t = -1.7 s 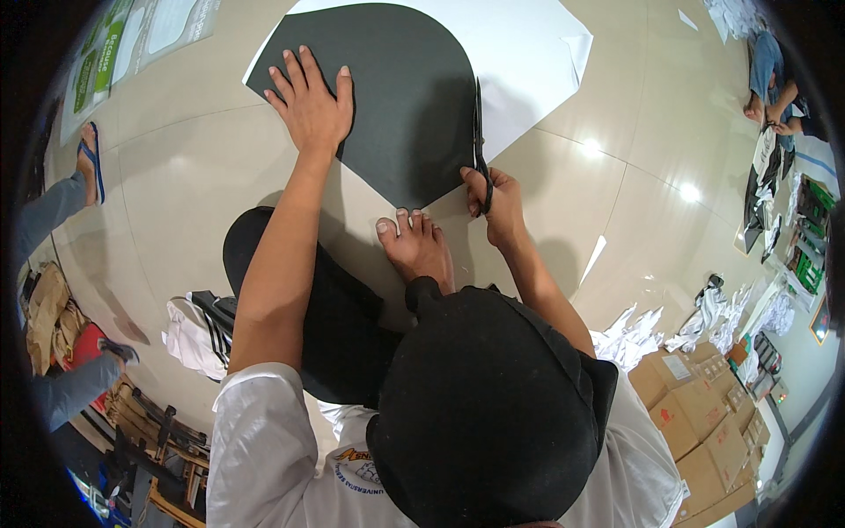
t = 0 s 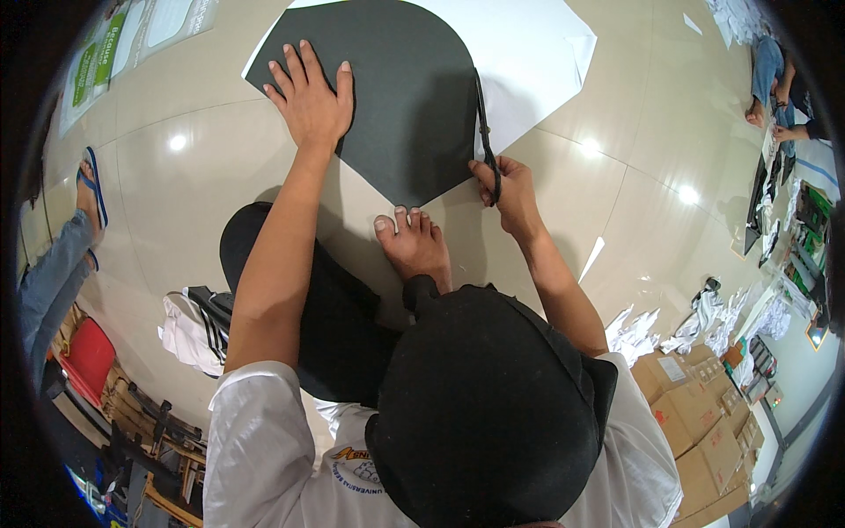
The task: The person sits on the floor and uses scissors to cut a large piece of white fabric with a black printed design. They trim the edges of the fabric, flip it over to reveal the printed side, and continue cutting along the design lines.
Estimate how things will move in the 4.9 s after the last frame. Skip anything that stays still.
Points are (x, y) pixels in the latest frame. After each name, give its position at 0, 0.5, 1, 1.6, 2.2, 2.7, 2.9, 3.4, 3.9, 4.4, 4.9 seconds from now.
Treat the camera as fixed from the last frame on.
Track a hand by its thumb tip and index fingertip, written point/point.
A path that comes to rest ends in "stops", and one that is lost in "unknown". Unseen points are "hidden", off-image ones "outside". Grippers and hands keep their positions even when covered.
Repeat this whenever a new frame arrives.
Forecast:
black scissors: (486, 137) (487, 124) (490, 122) (491, 113) (495, 113) (493, 102) (494, 102) (494, 97) (493, 93) (492, 87) (492, 81)
right hand: (472, 162)/(476, 172) (473, 146)/(479, 158) (478, 149)/(487, 158) (483, 139)/(493, 149) (488, 141)/(501, 153) (486, 129)/(498, 139) (486, 130)/(498, 140) (489, 123)/(500, 135) (488, 121)/(502, 131) (490, 113)/(506, 126) (489, 108)/(501, 117)

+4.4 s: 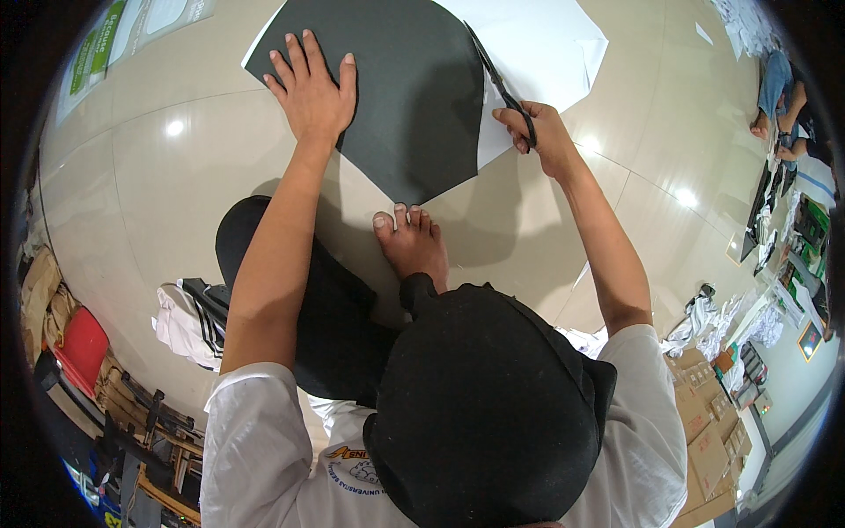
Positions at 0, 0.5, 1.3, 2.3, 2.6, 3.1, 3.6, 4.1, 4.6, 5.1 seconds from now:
black scissors: (499, 86) (499, 80) (592, 53) (606, 140) (616, 137) (596, 135) (598, 143) (515, 186) (522, 153) (519, 144)
black curved fabric panel: (383, 86) (383, 86) (381, 90) (417, 99) stops
white fabric sheet: (541, 57) (541, 57) (531, 69) (556, 113) (561, 113) (561, 115) (565, 105) stops
right hand: (495, 112)/(511, 126) (494, 107)/(506, 117) (571, 76)/(585, 90) (577, 145)/(610, 159) (585, 143)/(619, 157) (567, 147)/(599, 155) (567, 152)/(589, 163) (507, 204)/(504, 222) (515, 173)/(515, 190) (509, 164)/(512, 181)

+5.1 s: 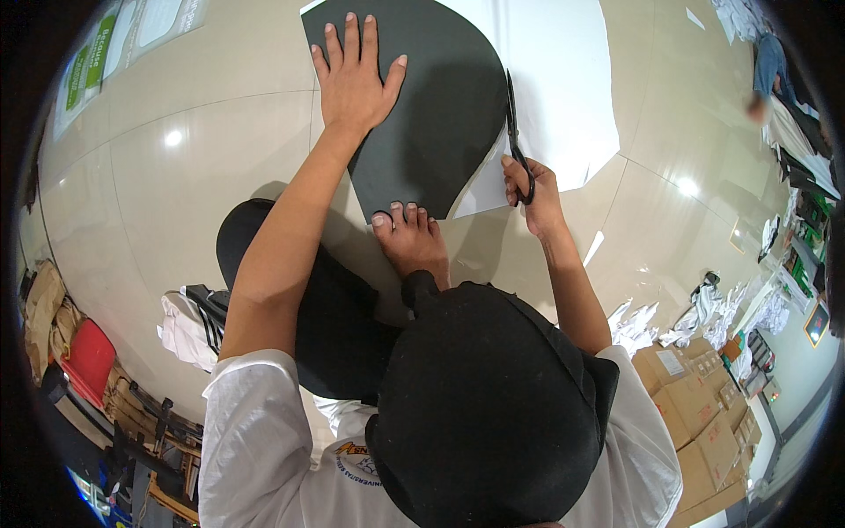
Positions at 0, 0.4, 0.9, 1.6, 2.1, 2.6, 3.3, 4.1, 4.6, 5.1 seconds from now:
black scissors: (514, 137) (514, 135) (518, 133) (518, 121) (522, 118) (520, 104) (520, 97) (521, 91) (519, 85) (521, 80)
right hand: (505, 158)/(509, 174) (503, 160)/(510, 175) (510, 156)/(515, 173) (509, 146)/(517, 161) (515, 145)/(527, 160) (513, 129)/(524, 145) (519, 122)/(532, 139) (518, 118)/(532, 132) (517, 112)/(532, 125) (519, 109)/(536, 121)

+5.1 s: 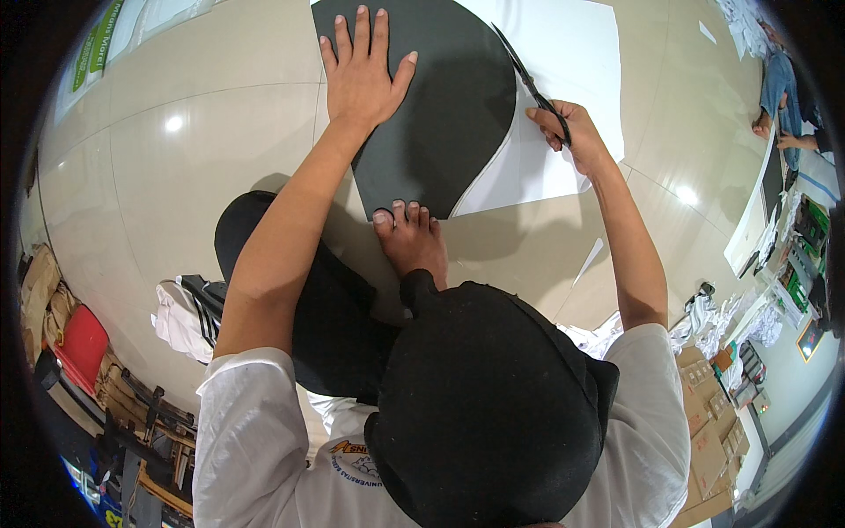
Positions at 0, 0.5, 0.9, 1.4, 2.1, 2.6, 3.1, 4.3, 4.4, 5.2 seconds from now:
black scissors: (529, 83) (530, 83) (532, 79) (529, 74) (528, 64) (529, 63) (523, 52) (518, 40) (517, 40) (512, 35)
right hand: (526, 112)/(543, 125) (528, 113)/(546, 126) (531, 108)/(549, 122) (529, 104)/(547, 114) (531, 93)/(551, 104) (534, 95)/(551, 103) (530, 82)/(547, 92) (524, 70)/(542, 79) (525, 71)/(544, 80) (521, 64)/(541, 73)

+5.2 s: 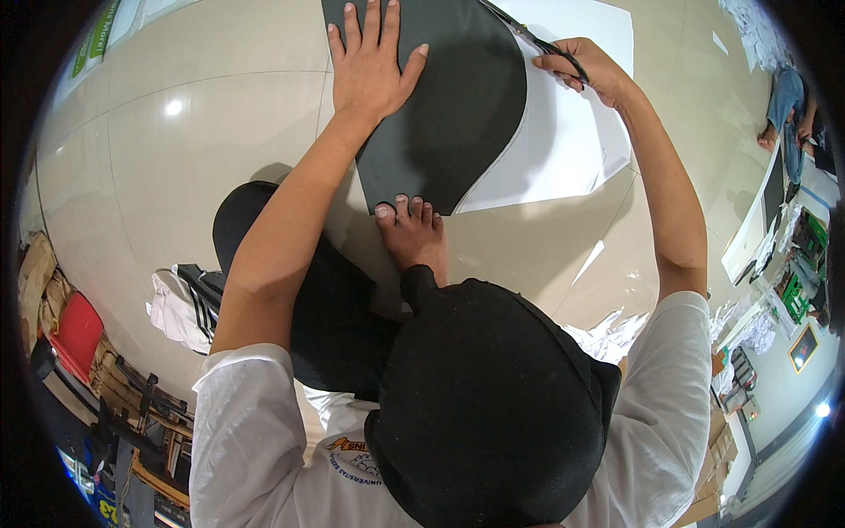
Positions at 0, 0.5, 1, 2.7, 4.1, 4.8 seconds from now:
black scissors: (527, 33) (523, 29) (522, 27) (506, 20) (495, 14) (488, 10)
right hand: (534, 63)/(553, 73) (528, 55)/(549, 68) (525, 55)/(547, 67) (507, 45)/(529, 57) (489, 35)/(516, 47) (478, 28)/(508, 42)

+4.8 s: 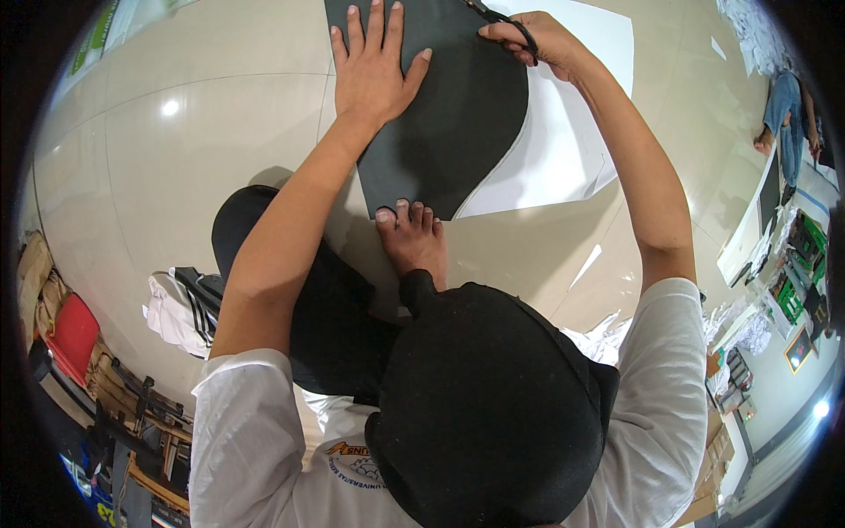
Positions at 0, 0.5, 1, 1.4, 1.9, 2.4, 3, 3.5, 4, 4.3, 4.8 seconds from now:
black scissors: (491, 15) (490, 14) (488, 13) (489, 14) (489, 10) (510, 10) (640, 158) (614, 275) (626, 225) (597, 215) (528, 202)
black curved fabric panel: (432, 90) (432, 90) (432, 90) (432, 90) (432, 90) (432, 90) (432, 90) (445, 83) (429, 82) (393, 127) (395, 128)
white fabric sheet: (569, 106) (569, 106) (569, 106) (569, 106) (569, 106) (561, 106) (579, 202) (562, 280) (579, 295) stops
right hand: (480, 32)/(510, 47) (481, 34)/(509, 46) (476, 27)/(502, 38) (477, 27)/(503, 38) (471, 21)/(497, 34) (496, 8)/(519, 12) (619, 161)/(638, 167) (595, 271)/(605, 286) (602, 221)/(619, 231) (570, 222)/(576, 226) (512, 226)/(514, 240)

